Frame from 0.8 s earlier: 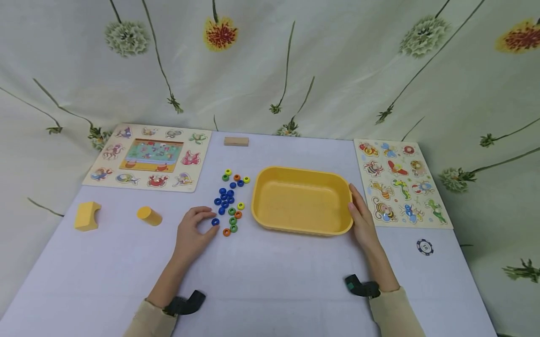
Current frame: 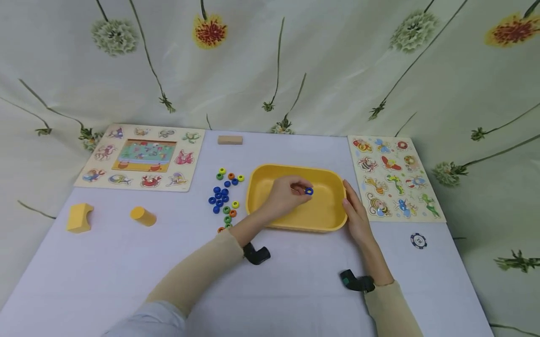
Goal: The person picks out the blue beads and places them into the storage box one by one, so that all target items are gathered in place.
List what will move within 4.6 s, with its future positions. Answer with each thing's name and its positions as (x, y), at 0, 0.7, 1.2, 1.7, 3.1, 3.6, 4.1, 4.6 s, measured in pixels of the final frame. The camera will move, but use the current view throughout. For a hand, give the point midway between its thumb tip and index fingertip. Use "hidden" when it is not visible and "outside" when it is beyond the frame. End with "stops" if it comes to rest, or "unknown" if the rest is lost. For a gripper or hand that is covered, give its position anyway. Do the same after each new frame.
blue bead: (309, 191) (318, 198) stops
blue bead: (216, 210) (216, 210) (216, 210) (216, 210) (229, 197) (306, 189) (311, 196) (312, 198)
left hand: (300, 193) (309, 199) (309, 197) (210, 195) (223, 197) (297, 190) (303, 197) (290, 200)

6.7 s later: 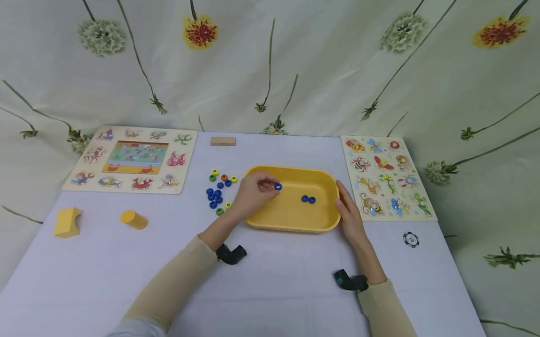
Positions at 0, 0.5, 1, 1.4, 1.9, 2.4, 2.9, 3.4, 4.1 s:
blue bead: (278, 186) (299, 197) stops
blue bead: (209, 191) (209, 191) (209, 191) (209, 191) (209, 191) (210, 192) (210, 192) (216, 190) (264, 176)
left hand: (267, 187) (290, 198) (292, 195) (235, 183) (194, 182) (198, 186) (200, 188) (206, 189) (255, 177)

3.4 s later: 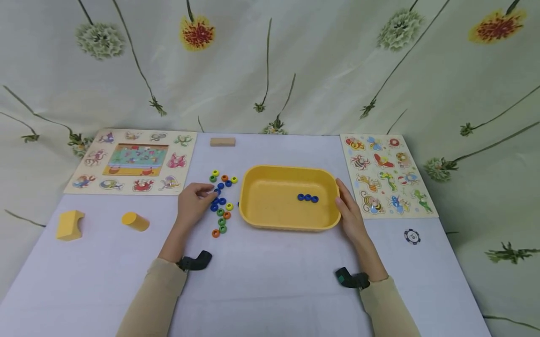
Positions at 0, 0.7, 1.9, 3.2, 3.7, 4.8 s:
blue bead: (216, 190) (263, 176) (291, 197) stops
blue bead: hidden hidden hidden (231, 190) (280, 183) (297, 193)
left hand: (206, 190) (254, 177) (226, 181) (225, 191) (270, 185) (228, 194)

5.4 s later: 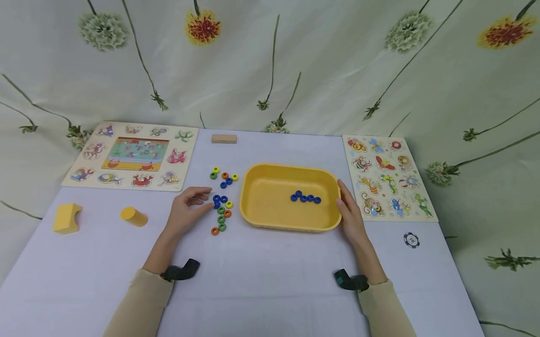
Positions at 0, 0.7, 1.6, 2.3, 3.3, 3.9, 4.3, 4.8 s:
blue bead: (217, 204) (217, 204) (288, 184) (290, 192) stops
blue bead: (216, 198) (216, 198) (216, 198) (216, 198) (216, 198) (251, 180) (285, 193) (287, 199)
left hand: (202, 197) (207, 204) (277, 186) (263, 198) (209, 195) (242, 181) (276, 194) (277, 198)

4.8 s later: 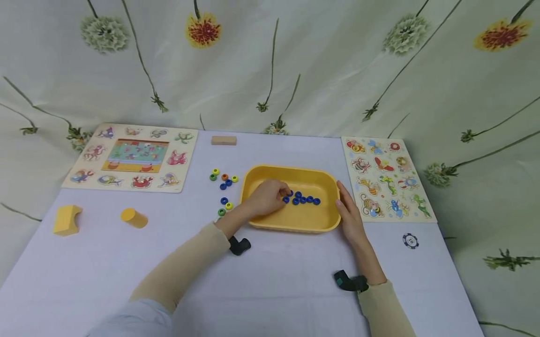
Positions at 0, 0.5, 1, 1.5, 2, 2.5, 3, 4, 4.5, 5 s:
blue bead: (224, 200) (224, 200) (224, 200) (224, 200) (257, 183) (286, 194) stops
blue bead: (223, 186) (223, 186) (223, 186) (223, 186) (223, 186) (223, 186) (223, 186) (223, 186) (240, 175) (281, 195)
left hand: (276, 199) (217, 188) (212, 194) (216, 198) (247, 185) (278, 194) (233, 181) (213, 185) (230, 176) (269, 195)

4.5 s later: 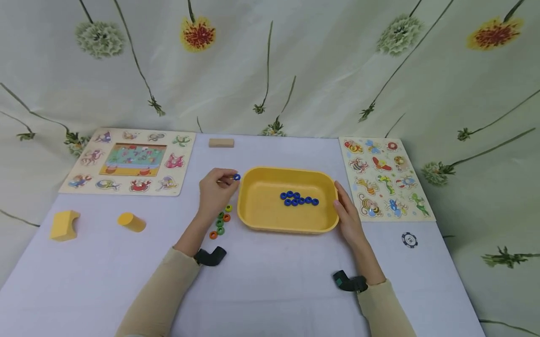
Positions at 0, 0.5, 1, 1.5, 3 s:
blue bead: (237, 177) (279, 196) stops
left hand: (228, 178) (267, 196) (241, 178) (215, 183) (219, 185)

